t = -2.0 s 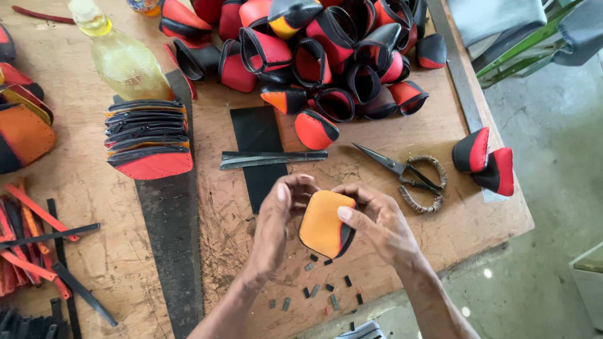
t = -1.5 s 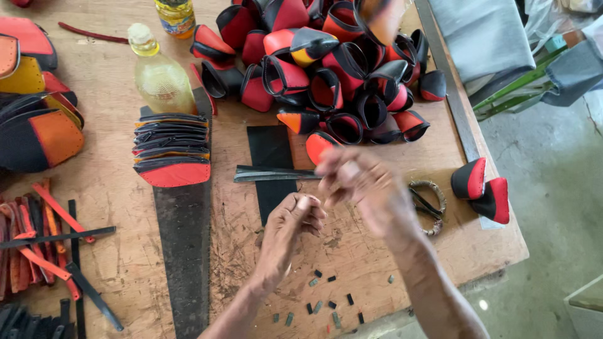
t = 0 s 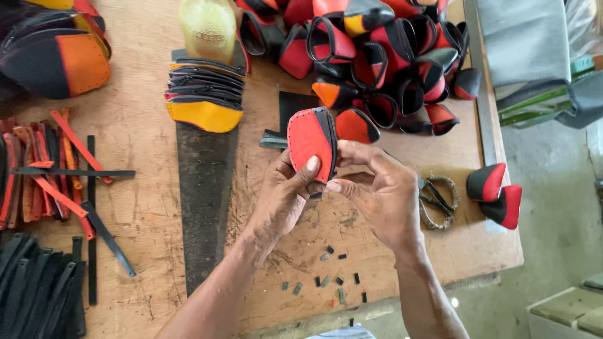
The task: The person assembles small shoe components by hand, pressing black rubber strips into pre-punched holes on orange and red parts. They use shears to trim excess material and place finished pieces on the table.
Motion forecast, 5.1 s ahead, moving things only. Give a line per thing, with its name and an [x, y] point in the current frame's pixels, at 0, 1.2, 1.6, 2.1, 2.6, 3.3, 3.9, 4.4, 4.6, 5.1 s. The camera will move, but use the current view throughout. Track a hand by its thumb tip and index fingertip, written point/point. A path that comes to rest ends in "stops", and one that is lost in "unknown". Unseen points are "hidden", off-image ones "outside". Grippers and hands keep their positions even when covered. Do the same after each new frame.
red and black leather pouch: [312, 144] [346, 198] [356, 218] [352, 236] [344, 222] [351, 224] [350, 232] [343, 234] [344, 232] [352, 232]
left hand: [314, 158]/[322, 144] [353, 219]/[334, 193] [348, 212]/[338, 205] [341, 203]/[330, 212] [355, 241]/[333, 210] [341, 240]/[339, 217] [351, 246]/[341, 216] [331, 234]/[323, 211] [328, 238]/[320, 212] [342, 237]/[338, 214]
right hand: [330, 179]/[341, 147] [353, 194]/[344, 185] [365, 195]/[348, 201] [363, 197]/[344, 208] [352, 236]/[349, 221] [369, 212]/[363, 195] [350, 218]/[350, 212] [342, 220]/[345, 218] [347, 214]/[347, 218] [351, 225]/[343, 208]

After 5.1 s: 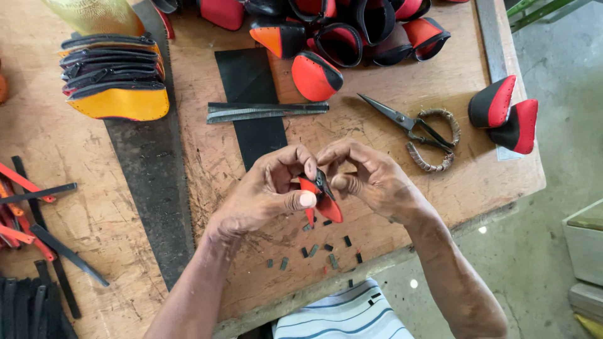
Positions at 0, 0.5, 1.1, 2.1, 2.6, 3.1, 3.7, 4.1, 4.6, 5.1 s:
left hand: [315, 201]/[312, 176] [319, 202]/[316, 191] [315, 211]/[309, 189] [323, 197]/[315, 186] [322, 201]/[316, 187] [324, 204]/[315, 185] [323, 196]/[310, 180] [323, 209]/[312, 170] [316, 207]/[312, 176] [313, 193]/[312, 169]
right hand: [331, 184]/[321, 167] [327, 195]/[326, 190] [329, 189]/[326, 192] [328, 210]/[330, 184] [342, 203]/[335, 189] [338, 205]/[335, 186] [339, 194]/[335, 181] [332, 193]/[332, 180] [336, 193]/[329, 179] [329, 197]/[325, 180]

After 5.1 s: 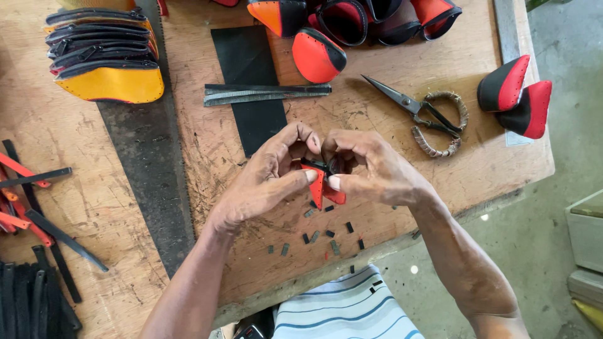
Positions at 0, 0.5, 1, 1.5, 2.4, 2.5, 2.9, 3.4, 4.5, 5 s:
left hand: [314, 178]/[314, 153] [324, 186]/[320, 156] [323, 176]/[314, 159] [324, 176]/[315, 157] [324, 175]/[311, 150] [319, 185]/[318, 157] [321, 188]/[319, 152] [319, 185]/[315, 152] [318, 190]/[315, 154] [317, 195]/[320, 160]
right hand: [331, 183]/[327, 165] [320, 186]/[328, 162] [337, 170]/[336, 164] [335, 172]/[337, 165] [332, 172]/[335, 171] [339, 180]/[339, 175] [341, 188]/[340, 173] [334, 185]/[333, 171] [337, 191]/[335, 175] [338, 194]/[332, 171]

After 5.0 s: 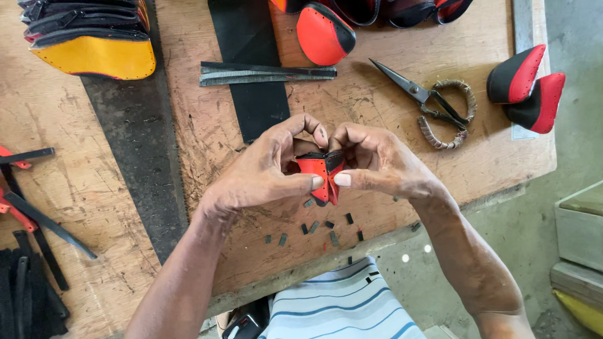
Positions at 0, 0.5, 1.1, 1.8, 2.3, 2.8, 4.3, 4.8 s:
left hand: [318, 184]/[323, 147] [322, 184]/[322, 146] [316, 187]/[320, 147] [317, 183]/[318, 146] [318, 187]/[318, 145] [318, 187]/[309, 137] [300, 153]/[310, 127] [327, 176]/[330, 168]
right hand: [340, 183]/[334, 158] [338, 182]/[334, 155] [337, 184]/[329, 150] [332, 182]/[326, 147] [335, 185]/[327, 144] [337, 182]/[324, 138] [363, 173]/[346, 164] [342, 161]/[334, 161]

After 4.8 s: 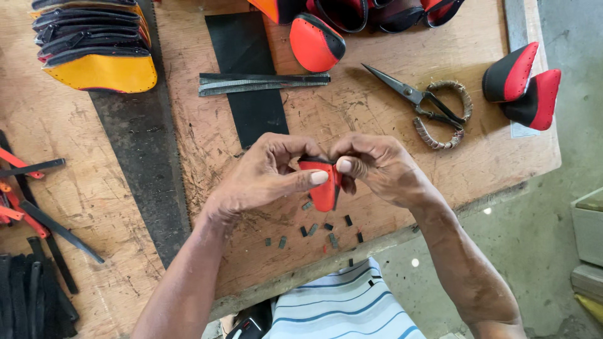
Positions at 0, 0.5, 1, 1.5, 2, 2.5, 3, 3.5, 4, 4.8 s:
red and black leather pouch: [321, 184] [318, 189] [316, 188] [314, 179] [322, 189] [316, 172] [318, 177] [315, 174] [314, 173] [313, 169]
left hand: [324, 179]/[327, 172] [321, 182]/[323, 179] [317, 181]/[312, 183] [319, 175]/[322, 136] [325, 195]/[322, 163] [319, 171]/[301, 147] [316, 185]/[318, 167] [315, 182]/[315, 163] [316, 183]/[313, 163] [316, 184]/[311, 157]
right hand: [339, 165]/[333, 165] [339, 177]/[337, 181] [333, 178]/[336, 181] [330, 171]/[328, 172] [336, 191]/[331, 187] [328, 173]/[325, 170] [333, 187]/[321, 172] [333, 184]/[318, 165] [327, 188]/[317, 164] [328, 186]/[311, 155]

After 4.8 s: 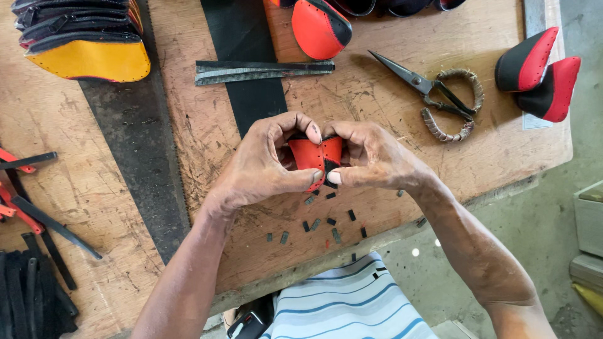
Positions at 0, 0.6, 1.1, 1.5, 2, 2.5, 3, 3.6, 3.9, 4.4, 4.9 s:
red and black leather pouch: [316, 161] [318, 158] [312, 136] [304, 128] [315, 126] [312, 118] [313, 119] [313, 121] [313, 120] [311, 121] [309, 128]
left hand: [318, 177]/[314, 148] [315, 157]/[325, 127] [315, 137]/[316, 115] [279, 111]/[276, 92] [307, 132]/[304, 115] [309, 125]/[304, 106] [313, 130]/[303, 108] [314, 136]/[303, 110] [313, 138]/[302, 111] [317, 139]/[301, 114] [315, 141]/[298, 121]
right hand: [331, 178]/[314, 146] [355, 150]/[334, 108] [322, 144]/[328, 119] [340, 130]/[342, 94] [340, 137]/[345, 113] [339, 127]/[341, 107] [338, 129]/[340, 109] [338, 132]/[339, 111] [340, 128]/[339, 110] [335, 135]/[341, 110] [324, 137]/[336, 114]

